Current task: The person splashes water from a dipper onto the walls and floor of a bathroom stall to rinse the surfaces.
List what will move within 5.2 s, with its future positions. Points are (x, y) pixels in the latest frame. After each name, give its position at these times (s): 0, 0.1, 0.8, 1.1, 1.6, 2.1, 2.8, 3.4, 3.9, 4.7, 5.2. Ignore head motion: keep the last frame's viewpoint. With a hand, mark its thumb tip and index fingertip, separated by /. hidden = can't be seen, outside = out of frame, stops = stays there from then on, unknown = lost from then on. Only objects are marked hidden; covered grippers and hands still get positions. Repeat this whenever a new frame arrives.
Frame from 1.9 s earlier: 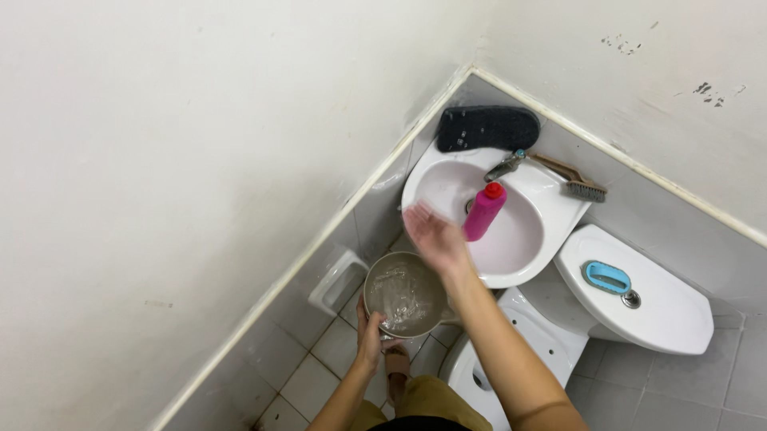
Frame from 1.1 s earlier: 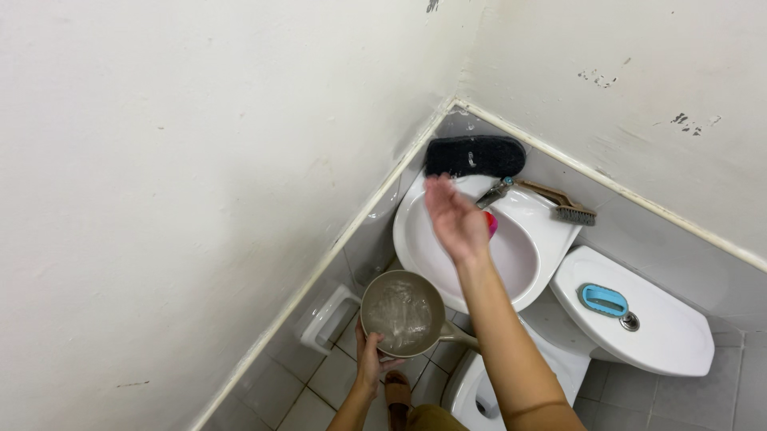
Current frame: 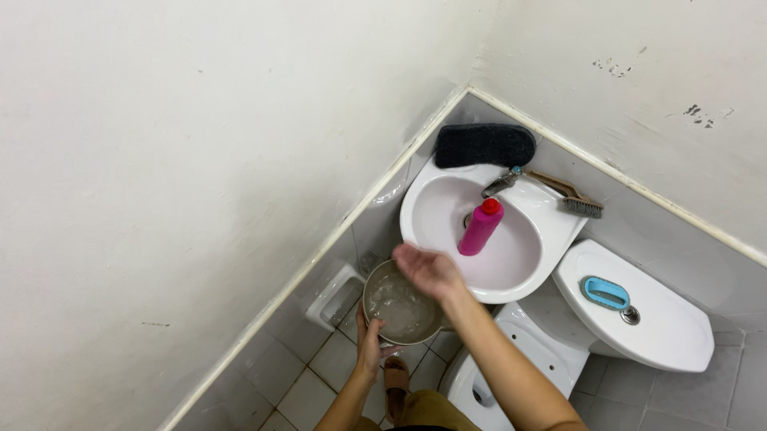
beige plastic water dipper: (403, 304) (401, 305) (397, 308) (402, 315) (382, 318) (363, 336) (354, 351) (360, 354) (325, 368) (312, 374) (335, 359)
left hand: (382, 321)/(362, 301) (382, 321)/(362, 301) (377, 328)/(356, 308) (381, 336)/(359, 316) (362, 339)/(342, 322) (344, 357)/(327, 341) (335, 375)/(316, 359) (343, 385)/(325, 370) (317, 394)/(304, 394) (306, 397)/(293, 398) (321, 383)/(298, 375)
right hand: (422, 242)/(408, 238) (415, 272)/(400, 270) (423, 239)/(412, 236) (415, 302)/(404, 301) (397, 254)/(386, 252) (367, 285)/(352, 282) (361, 316)/(349, 317) (376, 328)/(366, 332) (281, 332)/(272, 335) (197, 357)/(189, 361) (343, 330)/(336, 334)

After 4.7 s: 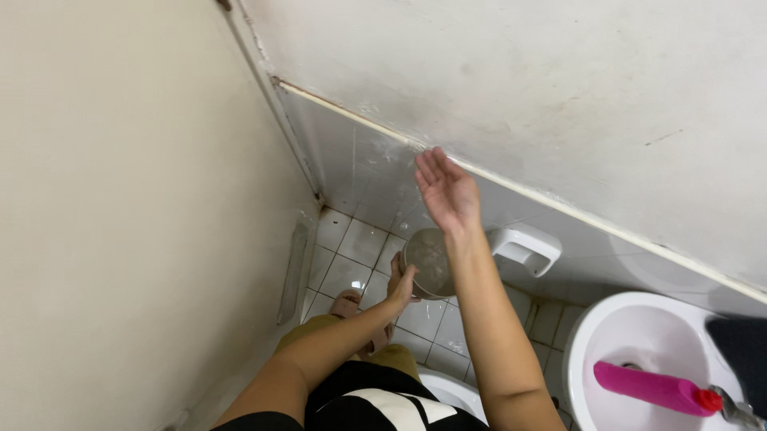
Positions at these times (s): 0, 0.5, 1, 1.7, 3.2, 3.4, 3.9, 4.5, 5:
beige plastic water dipper: (431, 263) (456, 281) (438, 245) (425, 258) (439, 302) (451, 318) (556, 315) (471, 341) (580, 352)
left hand: (417, 269)/(399, 252) (433, 277)/(421, 249) (418, 249)/(401, 229) (406, 260)/(392, 249) (415, 298)/(405, 273) (427, 297)/(418, 285) (426, 304)/(417, 285) (404, 322)/(407, 320) (409, 326)/(415, 322)
right hand: (447, 170)/(430, 161) (467, 270)/(459, 264) (464, 175)/(450, 164) (446, 187)/(429, 176) (469, 330)/(474, 333) (476, 383)/(462, 365) (510, 338)/(517, 328) (480, 401)/(463, 380) (559, 411)/(550, 380)

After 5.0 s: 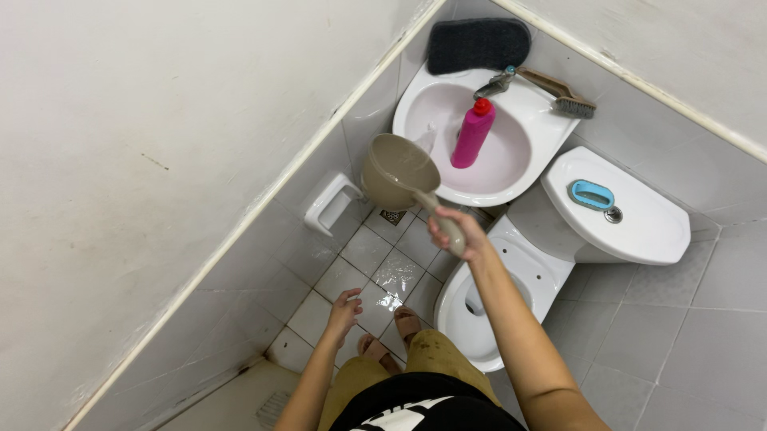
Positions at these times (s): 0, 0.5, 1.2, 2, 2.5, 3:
beige plastic water dipper: (400, 174) (363, 264) (401, 244) (621, 428) outside outside
cream door with metal knob: (234, 405) (234, 405) (234, 405) (234, 405) (234, 405) outside
left hand: (357, 301)/(360, 292) (361, 324)/(364, 315) (396, 305)/(390, 305) outside outside outside
right hand: (437, 213)/(420, 206) (420, 272)/(399, 273) (450, 294)/(437, 280) outside outside outside

